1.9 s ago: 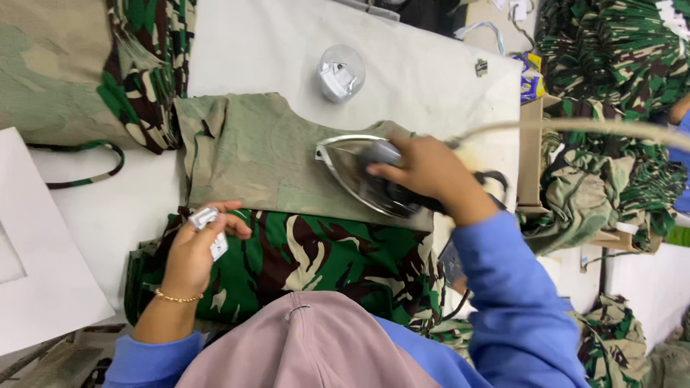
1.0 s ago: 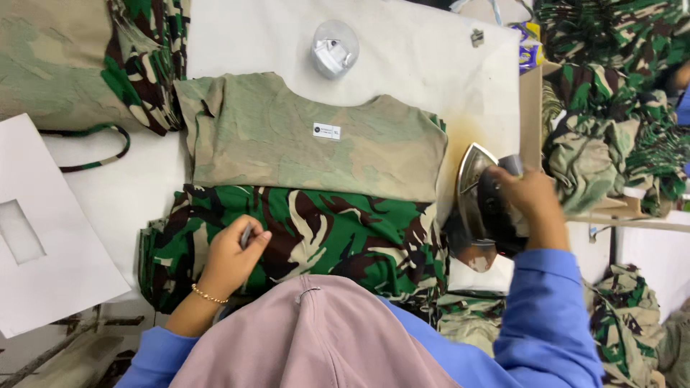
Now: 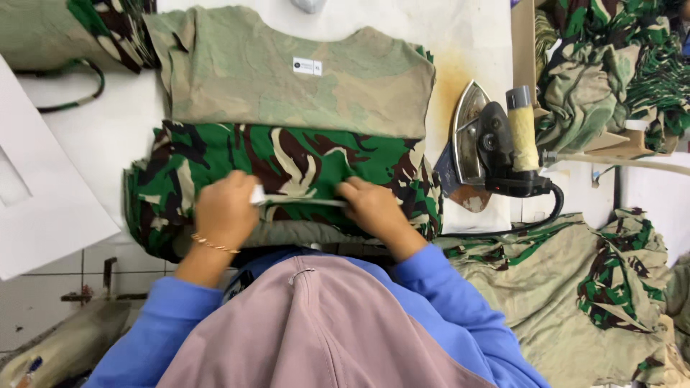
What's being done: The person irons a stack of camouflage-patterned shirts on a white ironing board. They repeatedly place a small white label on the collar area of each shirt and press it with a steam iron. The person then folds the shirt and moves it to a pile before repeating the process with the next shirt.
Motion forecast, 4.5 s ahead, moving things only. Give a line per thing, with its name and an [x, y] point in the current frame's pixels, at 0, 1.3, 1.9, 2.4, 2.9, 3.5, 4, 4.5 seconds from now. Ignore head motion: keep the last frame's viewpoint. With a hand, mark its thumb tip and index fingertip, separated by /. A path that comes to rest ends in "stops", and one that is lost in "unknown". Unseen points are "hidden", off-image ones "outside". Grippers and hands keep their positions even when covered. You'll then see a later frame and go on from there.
bunch of small white labels: [258, 195] [221, 26] [271, 56] [263, 58] [264, 80] [265, 79] [260, 78] [251, 75]
camouflage shirt panel: [296, 172] [297, 79] [295, 61] [295, 60] [296, 70] [287, 63] stops
left hand: [253, 203]/[251, 198] [230, 28]/[218, 17] [264, 42]/[261, 43] [250, 50]/[260, 34] [259, 91]/[265, 55] [259, 86]/[264, 54] [264, 83]/[264, 58] [247, 52]/[269, 51]
right hand: [344, 209]/[344, 195] [384, 42]/[389, 42] [327, 63]/[327, 41] [323, 116]/[337, 85] [367, 50]/[377, 27] [359, 21]/[356, 15] outside [255, 63]/[257, 45]

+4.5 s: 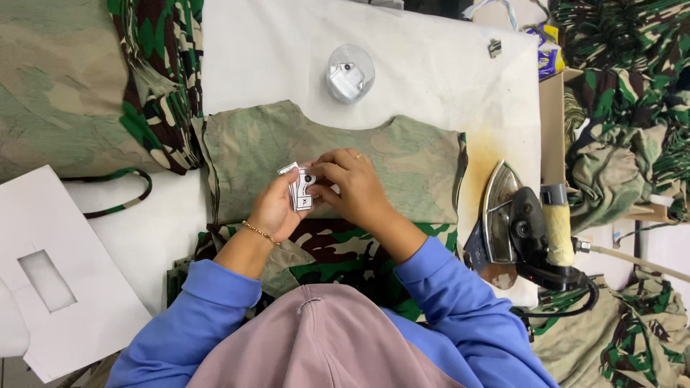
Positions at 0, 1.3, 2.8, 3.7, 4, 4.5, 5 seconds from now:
steam iron: [528, 226] [528, 226] [509, 226] [443, 186] [522, 231] [529, 230] [529, 230]
bunch of small white labels: [299, 188] hidden [204, 213] [204, 249] [212, 282] [278, 303] [235, 332]
left hand: [298, 168]/[317, 161] [333, 165]/[331, 144] [231, 213]/[227, 199] [229, 246]/[231, 232] [238, 282]/[233, 283] [279, 311]/[275, 302] [250, 335]/[247, 325]
right hand: [308, 187]/[311, 171] [351, 168]/[354, 148] [507, 205]/[529, 200] [430, 150]/[452, 143] [535, 196]/[552, 203] [306, 314]/[314, 302] [352, 241]/[343, 235]

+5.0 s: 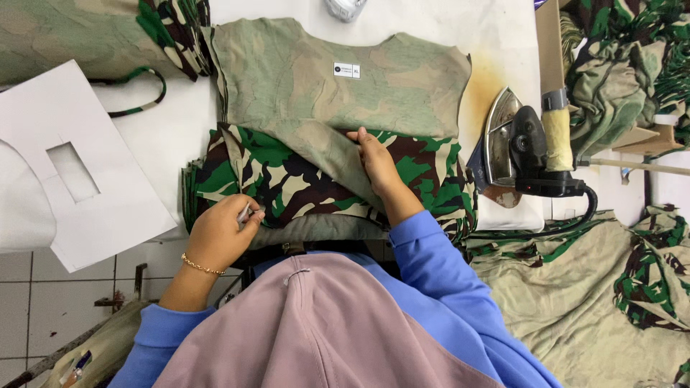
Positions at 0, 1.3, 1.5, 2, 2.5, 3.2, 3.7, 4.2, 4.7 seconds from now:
bunch of small white labels: [246, 214] [189, 168] [182, 132] [233, 48] [236, 24] [252, 25] [328, 70] [301, 58] [322, 85]
camouflage shirt panel: [329, 172] [332, 173] [332, 160] [336, 107] [333, 90] [335, 89] [339, 89] [335, 82] [343, 83]
left hand: [260, 218]/[257, 209] [222, 162]/[217, 165] [218, 127]/[212, 129] [265, 62]/[245, 45] [233, 31]/[252, 15] [243, 31]/[255, 21] [318, 73]/[328, 66] [300, 64]/[307, 40] [314, 87]/[321, 69]
right hand: [353, 134]/[345, 137] [401, 210]/[394, 190] [452, 181]/[439, 170] [422, 77]/[425, 55] [435, 47]/[422, 42] [431, 66]/[426, 53] [362, 68]/[353, 59] [358, 79]/[359, 54] [378, 106]/[387, 95]

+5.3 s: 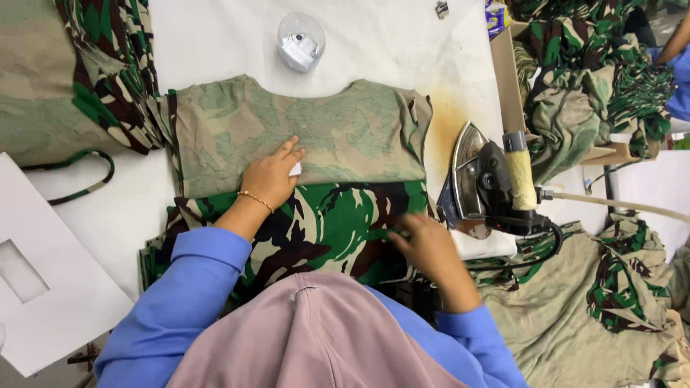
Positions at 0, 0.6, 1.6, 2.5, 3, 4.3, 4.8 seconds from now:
bunch of small white labels: [295, 168] [286, 238] [274, 197] [284, 155] hidden [259, 140] [190, 193]
small white size label: hidden hidden [318, 200] [318, 133] [309, 124] stops
left hand: [295, 176]/[304, 154] [292, 223]/[304, 202] [303, 204]/[304, 194] [301, 164]/[302, 155] [300, 138]/[295, 116] [273, 152]/[270, 130] [205, 187]/[217, 181]
right hand: [392, 240]/[402, 233] [300, 242]/[305, 226] [329, 203]/[331, 196] [317, 127]/[310, 107] [317, 132]/[315, 112] [443, 125]/[453, 104] [475, 157]/[494, 154]

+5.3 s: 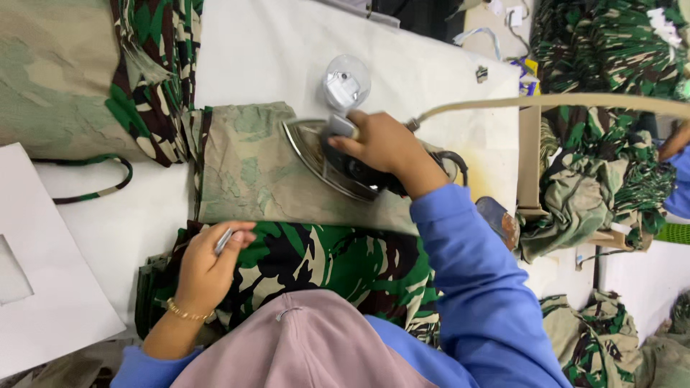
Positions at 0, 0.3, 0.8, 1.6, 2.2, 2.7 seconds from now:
steam iron: [347, 160] [364, 168] [505, 254] [512, 278] stops
bunch of small white labels: [223, 240] [246, 237] [234, 284] [292, 314] [291, 317] [309, 304]
camouflage shirt panel: [313, 259] [313, 259] [313, 259] [310, 247] [311, 250] [311, 243]
left hand: [237, 233]/[253, 230] [258, 227]/[272, 223] [249, 276]/[249, 279] [287, 319]/[291, 313] [299, 319]/[297, 316] [305, 310]/[305, 302]
right hand: [335, 146]/[351, 131] [352, 148]/[372, 138] [520, 218]/[542, 225] [323, 323]/[328, 317] [326, 324]/[334, 321] [323, 318]/[336, 305]

